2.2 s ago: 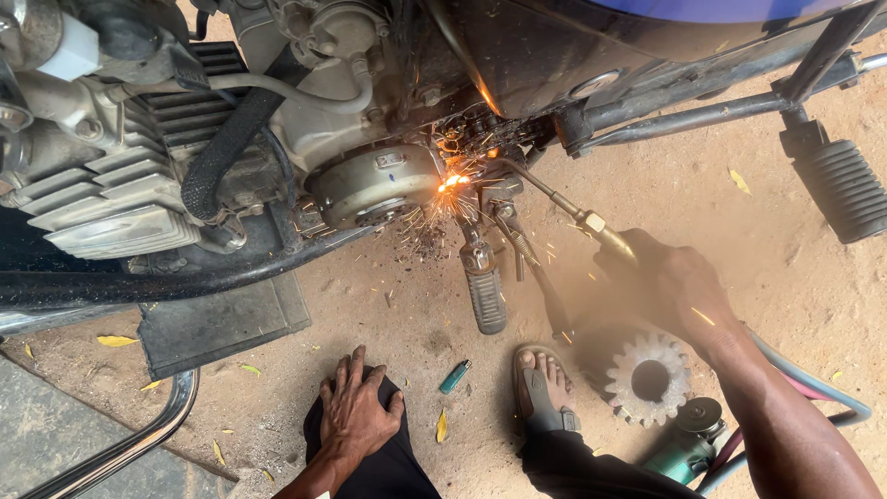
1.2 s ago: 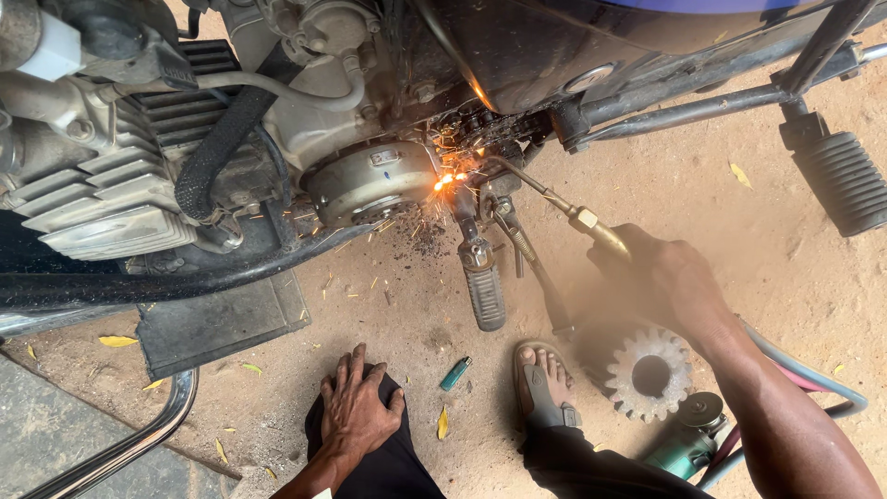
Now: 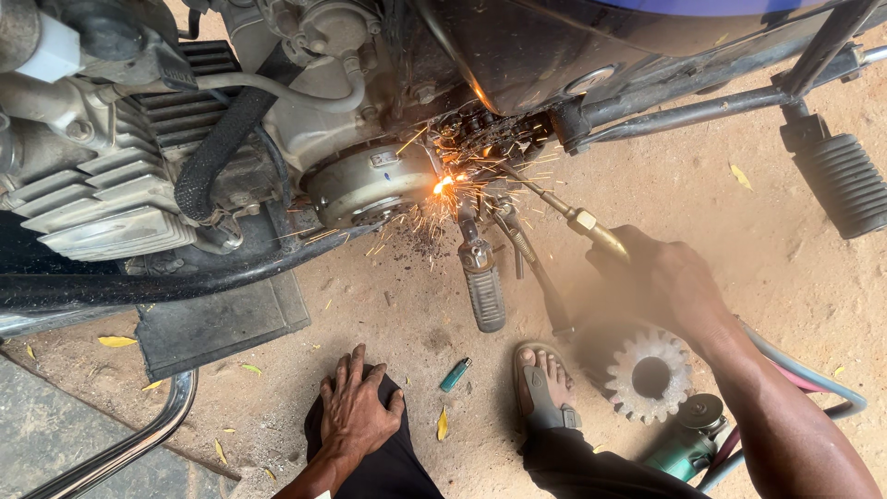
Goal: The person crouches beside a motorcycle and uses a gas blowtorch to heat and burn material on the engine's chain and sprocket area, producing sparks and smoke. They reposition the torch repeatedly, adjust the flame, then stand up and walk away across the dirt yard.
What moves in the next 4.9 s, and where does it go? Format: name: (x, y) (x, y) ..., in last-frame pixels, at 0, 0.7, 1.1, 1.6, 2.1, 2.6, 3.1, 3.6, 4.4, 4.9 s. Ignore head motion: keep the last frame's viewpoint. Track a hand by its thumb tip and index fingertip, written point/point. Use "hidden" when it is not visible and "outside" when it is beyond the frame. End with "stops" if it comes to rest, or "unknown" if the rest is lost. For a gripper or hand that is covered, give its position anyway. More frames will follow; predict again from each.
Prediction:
right hand: (595, 259)/(612, 246) (598, 260)/(611, 243) (598, 264)/(606, 245) (599, 260)/(612, 246) (596, 261)/(610, 244) (592, 263)/(602, 244) (590, 268)/(592, 247) (590, 269)/(595, 248) (591, 267)/(596, 242) (587, 264)/(597, 239)

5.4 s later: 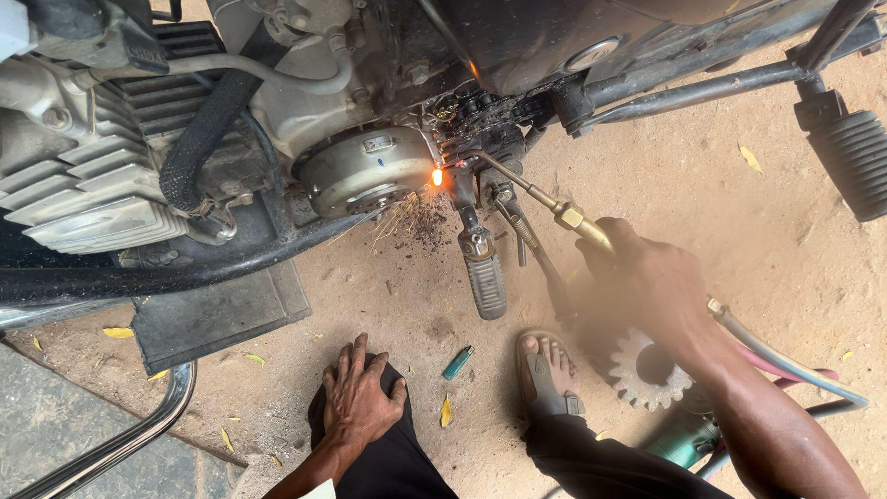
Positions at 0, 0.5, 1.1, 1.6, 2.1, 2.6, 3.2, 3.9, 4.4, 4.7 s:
brass gas blowtorch: (568, 216) (568, 219) (561, 226) (700, 300) (729, 315) (754, 319) (759, 322) (759, 329) (758, 336) (760, 338)
footpeg and kickstand assembly: (480, 248) (480, 248) (480, 248) (474, 246) (479, 250) (481, 247) (487, 245) (480, 255) (482, 264) (495, 261)
left hand: (399, 386)/(381, 357) (399, 385)/(380, 356) (399, 385)/(380, 356) (507, 276)/(471, 254) (502, 246)/(502, 247) (527, 260)/(507, 257) (515, 251)/(511, 253) (507, 283)/(497, 280) (508, 290)/(498, 284) (489, 269)/(485, 275)
right hand: (586, 251)/(599, 228) (587, 252)/(599, 232) (566, 279)/(574, 247) (705, 338)/(715, 313) (723, 346)/(740, 342) (743, 343)/(761, 346) (747, 346)/(766, 346) (748, 354)/(768, 354) (750, 363)/(765, 362) (755, 363)/(769, 370)

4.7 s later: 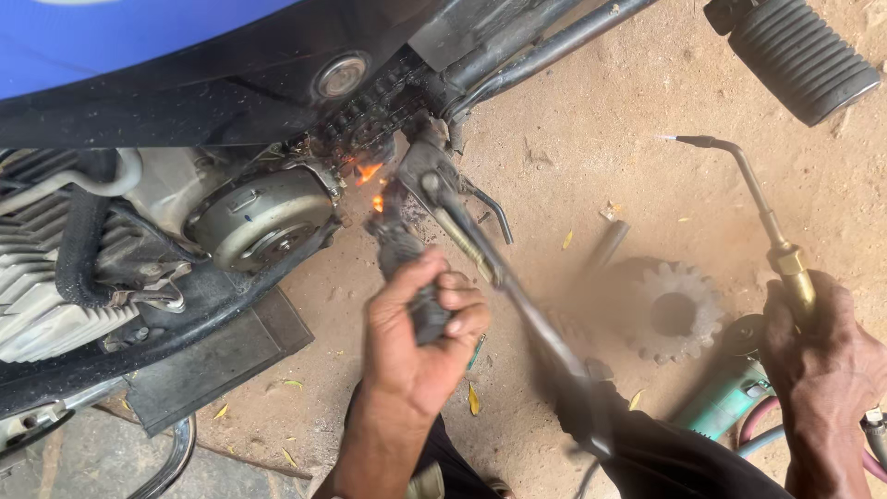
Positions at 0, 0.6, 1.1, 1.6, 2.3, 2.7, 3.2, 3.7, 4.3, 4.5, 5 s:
brass gas blowtorch: (786, 259) (760, 256) (763, 264) (548, 235) (501, 233) (500, 229) (499, 230) (499, 231) (494, 232) (492, 233) (487, 234)
footpeg and kickstand assembly: (427, 263) (430, 255) (466, 259) (453, 273) stops
left hand: (434, 268)/(434, 274) (470, 285)/(462, 280) (486, 268)/(482, 265) (446, 327)/(423, 322) (401, 439)/(389, 453) stops
right hand: (783, 289)/(803, 293) (759, 298)/(780, 280) (748, 296)/(766, 277) (563, 272)/(568, 255) (506, 266)/(518, 262) (505, 265)/(515, 260) (502, 264)/(512, 258) (503, 266)/(514, 263) (501, 271)/(513, 259) stops

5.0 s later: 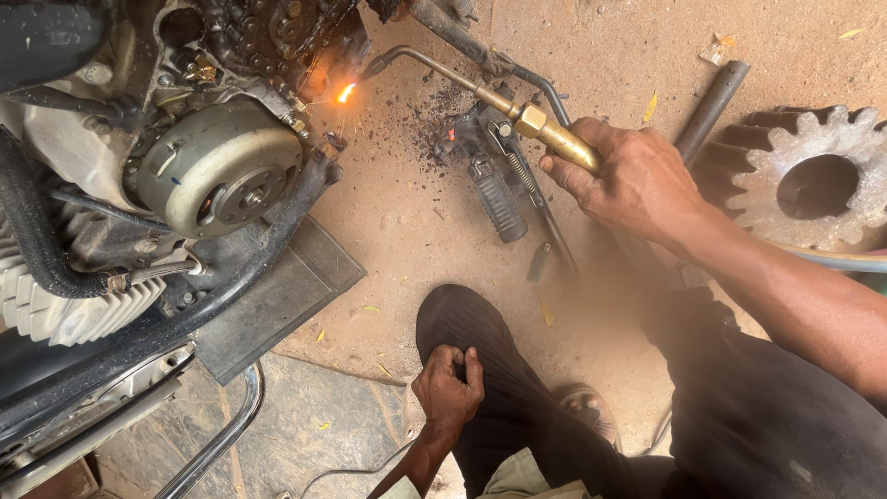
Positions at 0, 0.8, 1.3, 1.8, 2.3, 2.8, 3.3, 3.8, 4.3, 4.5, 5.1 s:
brass gas blowtorch: (529, 121) (522, 125) (549, 143) (560, 126) (525, 126) (519, 129) (518, 131) (525, 130) (724, 125) (775, 110) outside
left hand: (472, 350)/(462, 364) (473, 348)/(461, 362) (476, 347)/(464, 362) (481, 344)/(470, 359) (481, 346)/(470, 362) (482, 345)/(470, 361) (482, 345)/(472, 362) (480, 345)/(470, 361) (489, 342)/(477, 359) (485, 337)/(474, 350) (508, 333)/(498, 342)
right hand: (545, 171)/(564, 148) (540, 172)/(556, 156) (583, 176)/(588, 151) (575, 161)/(589, 130) (563, 162)/(565, 107) (560, 162)/(561, 109) (557, 162)/(556, 111) (563, 165)/(569, 118) (728, 190)/(750, 139) (772, 195)/(787, 147) outside

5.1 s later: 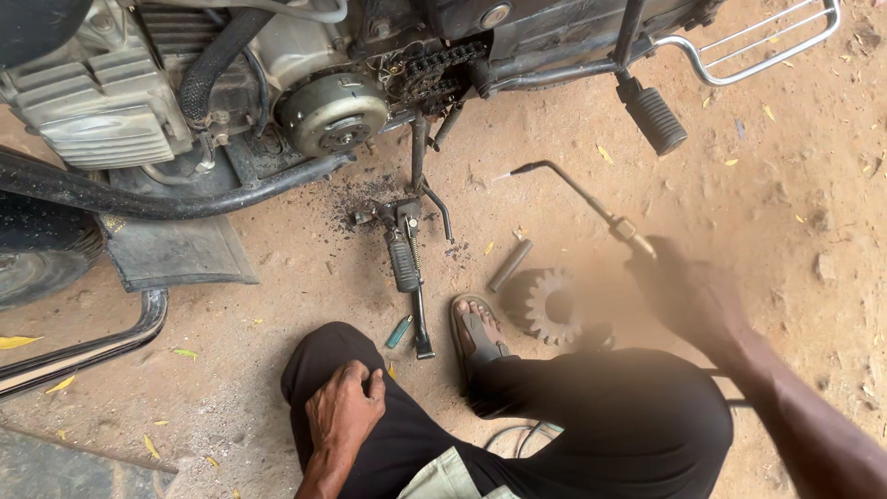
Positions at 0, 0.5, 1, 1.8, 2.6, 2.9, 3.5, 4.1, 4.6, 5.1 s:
brass gas blowtorch: (624, 230) (578, 195) (560, 186) (475, 285) (459, 241) stops
left hand: (380, 368)/(364, 379) (378, 357)/(363, 363) (379, 363)/(365, 356) (506, 277)/(493, 277) (485, 244)/(471, 237) (481, 239)/(465, 232) stops
right hand: (637, 269)/(646, 258) (596, 223)/(629, 234) (567, 216)/(591, 197) (499, 347)/(485, 306) (479, 290)/(473, 262) (478, 284)/(471, 258) (475, 300)/(474, 259) (475, 294)/(478, 258) (475, 293)/(476, 257) (477, 286)/(475, 261)

